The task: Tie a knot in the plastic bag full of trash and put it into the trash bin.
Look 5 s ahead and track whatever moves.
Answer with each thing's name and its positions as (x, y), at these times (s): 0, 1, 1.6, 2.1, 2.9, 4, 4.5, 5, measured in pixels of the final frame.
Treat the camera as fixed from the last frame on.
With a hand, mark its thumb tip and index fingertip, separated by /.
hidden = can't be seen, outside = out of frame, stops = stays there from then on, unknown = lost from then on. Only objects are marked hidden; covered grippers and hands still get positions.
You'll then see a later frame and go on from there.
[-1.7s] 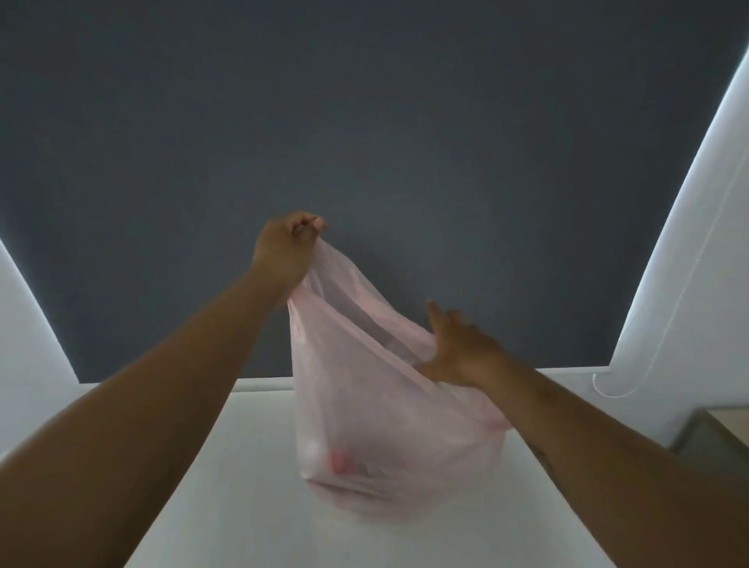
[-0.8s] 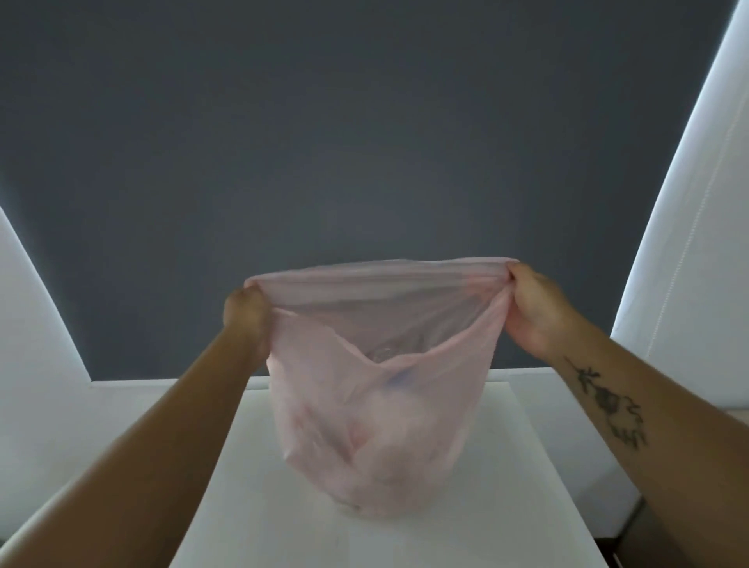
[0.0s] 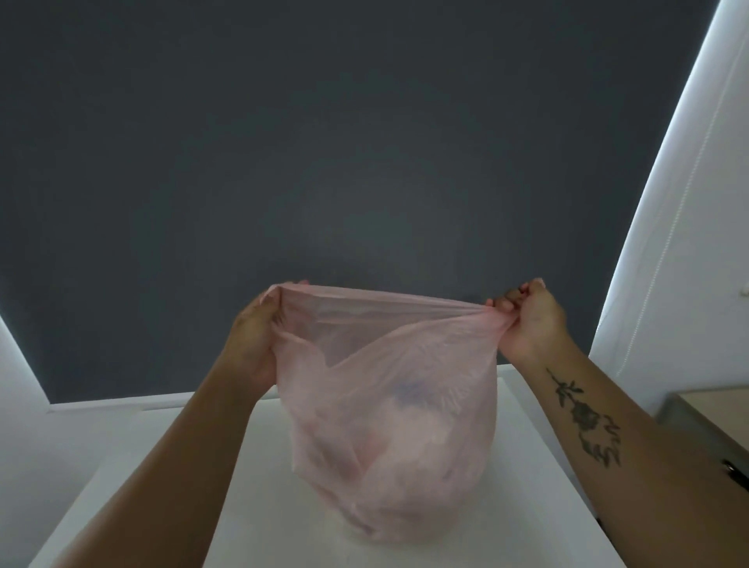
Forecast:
pink plastic bag of trash: (390, 416) (392, 439) (386, 441) (396, 446) (392, 449) (395, 457) stops
left hand: (280, 291)/(301, 289) (308, 322)/(317, 319) (321, 341)/(332, 330) (376, 445)/(366, 368) (308, 347)/(334, 359) (347, 356)/(357, 357) (352, 364)/(361, 362) (366, 360)/(378, 367)
right hand: (525, 284)/(524, 293) (442, 307)/(427, 311) (466, 313)/(449, 333) (455, 325)/(441, 345) (468, 335)/(452, 354) (441, 352)/(426, 354) (432, 356)/(411, 361) (425, 358)/(410, 365)

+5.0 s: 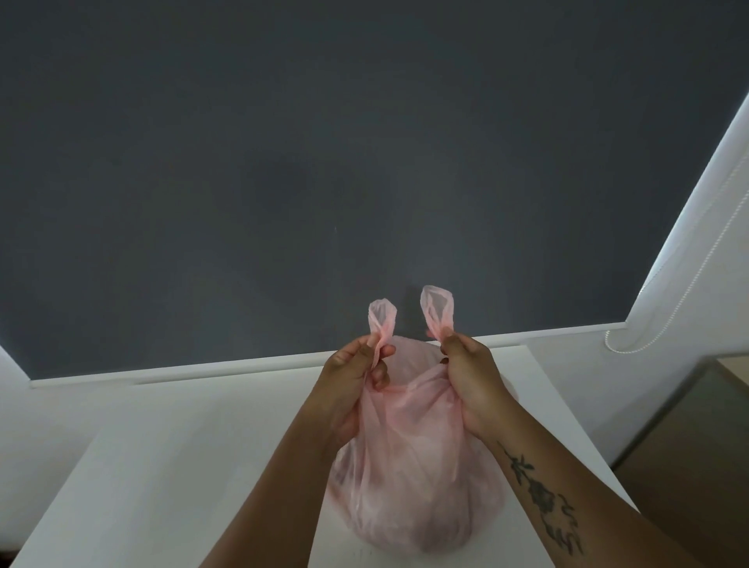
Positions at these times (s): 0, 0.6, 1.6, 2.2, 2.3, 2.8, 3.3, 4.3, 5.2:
pink plastic bag of trash: (414, 454) (413, 455) (413, 452) (421, 455) (423, 455) (422, 453) (418, 452) (414, 444) (406, 392)
left hand: (377, 336)/(392, 345) (404, 334)/(411, 325) (384, 314)/(385, 332) (389, 312)/(377, 334) (393, 311)/(380, 332) (387, 307)/(372, 333) (380, 315)/(377, 335) (370, 306)/(377, 324) (298, 323)/(310, 335)
right hand: (447, 332)/(428, 340) (415, 333)/(412, 338) (433, 308)/(419, 313) (412, 364)/(408, 371) (411, 371)/(404, 375) (423, 329)/(422, 345) (398, 369)/(378, 336) (434, 317)/(427, 320) (465, 322)/(469, 314)

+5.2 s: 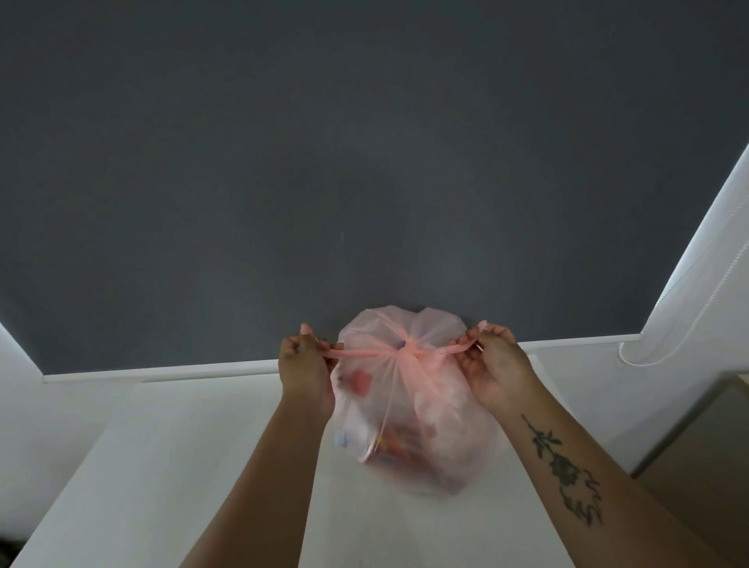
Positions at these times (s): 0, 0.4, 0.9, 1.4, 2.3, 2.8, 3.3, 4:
pink plastic bag of trash: (410, 401) (418, 402) (413, 400) (406, 400) outside outside outside outside
left hand: (302, 327)/(314, 340) (389, 342)/(385, 334) (360, 333)/(370, 345) (365, 353)/(353, 332) unknown
right hand: (472, 330)/(476, 323) (437, 349)/(456, 330) (433, 360)/(450, 339) (439, 374)/(474, 364) outside outside outside outside

